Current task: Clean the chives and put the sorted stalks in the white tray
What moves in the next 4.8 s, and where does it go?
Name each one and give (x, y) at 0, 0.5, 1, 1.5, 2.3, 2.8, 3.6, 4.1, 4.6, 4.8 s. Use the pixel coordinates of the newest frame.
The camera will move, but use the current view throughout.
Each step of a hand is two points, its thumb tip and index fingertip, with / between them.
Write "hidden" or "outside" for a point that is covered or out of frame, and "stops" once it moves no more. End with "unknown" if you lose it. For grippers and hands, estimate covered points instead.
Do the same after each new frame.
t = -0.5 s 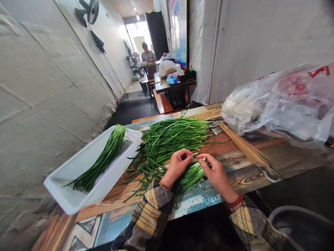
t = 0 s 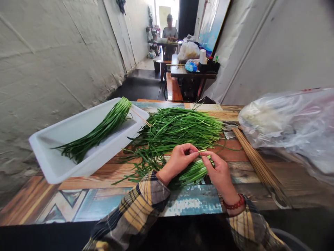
left hand: (199, 155)/(199, 156) (199, 155)/(198, 154) (199, 155)/(198, 155) (197, 154)/(198, 156) (197, 154)/(198, 156) (199, 156)/(199, 158) (200, 159)/(202, 163) (187, 146)/(191, 143) (189, 146)/(190, 149) (192, 148)/(193, 151)

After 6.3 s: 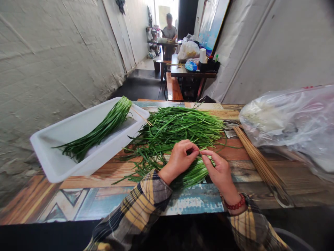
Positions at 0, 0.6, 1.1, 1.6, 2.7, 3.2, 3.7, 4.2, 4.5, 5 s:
left hand: (198, 151)/(199, 154) (199, 153)/(199, 155) (190, 144)/(195, 140) (198, 152)/(199, 153) (198, 151)/(203, 149) (197, 150)/(199, 153) stops

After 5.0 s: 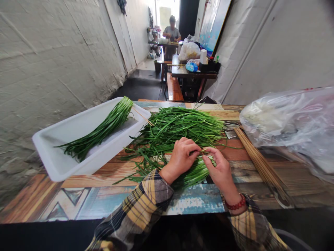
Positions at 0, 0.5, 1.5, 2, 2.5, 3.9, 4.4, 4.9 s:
bunch of green chives: (197, 172) (197, 172) (198, 170) (192, 171) (200, 170) (189, 173) (188, 173) (198, 172)
single chive stalk: hidden hidden hidden hidden hidden (159, 138) (178, 141) (198, 144)
left hand: (199, 152)/(201, 154) (198, 152)/(199, 154) (195, 151)/(201, 153) (160, 133)/(164, 134) (195, 145)/(198, 143) (145, 139)/(145, 135) (164, 141)/(164, 141) (195, 148)/(196, 148)
right hand: (204, 157)/(204, 149) (205, 157)/(204, 150) (209, 155)/(204, 156) stops

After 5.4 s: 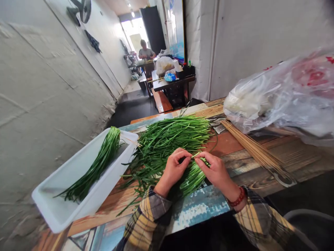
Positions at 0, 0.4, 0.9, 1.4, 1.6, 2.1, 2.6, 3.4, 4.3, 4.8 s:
left hand: (191, 157)/(193, 158) (192, 157)/(195, 157) (191, 157)/(195, 157) (191, 158)/(196, 158) (191, 158)/(195, 159) (193, 161)/(198, 163) (186, 154)/(192, 151) (181, 151)/(183, 153) (188, 155)/(190, 157) (189, 158)/(194, 157)
right hand: (197, 159)/(195, 159) (198, 159)/(195, 158) (198, 160)/(194, 158) (198, 160)/(196, 158) (198, 160)/(196, 150) (198, 160)/(198, 158) (198, 159)/(198, 159) (198, 159)/(198, 159) (198, 158)/(196, 158) (198, 159)/(196, 157)

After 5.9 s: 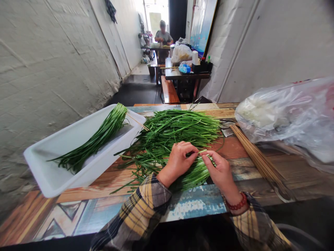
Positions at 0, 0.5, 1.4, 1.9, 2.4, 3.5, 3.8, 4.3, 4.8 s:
left hand: (198, 153)/(199, 157) (197, 154)/(199, 157) (198, 155)/(199, 157) (195, 153)/(196, 155) (179, 144)/(182, 143) (195, 152)/(197, 154) (196, 154)/(198, 157) stops

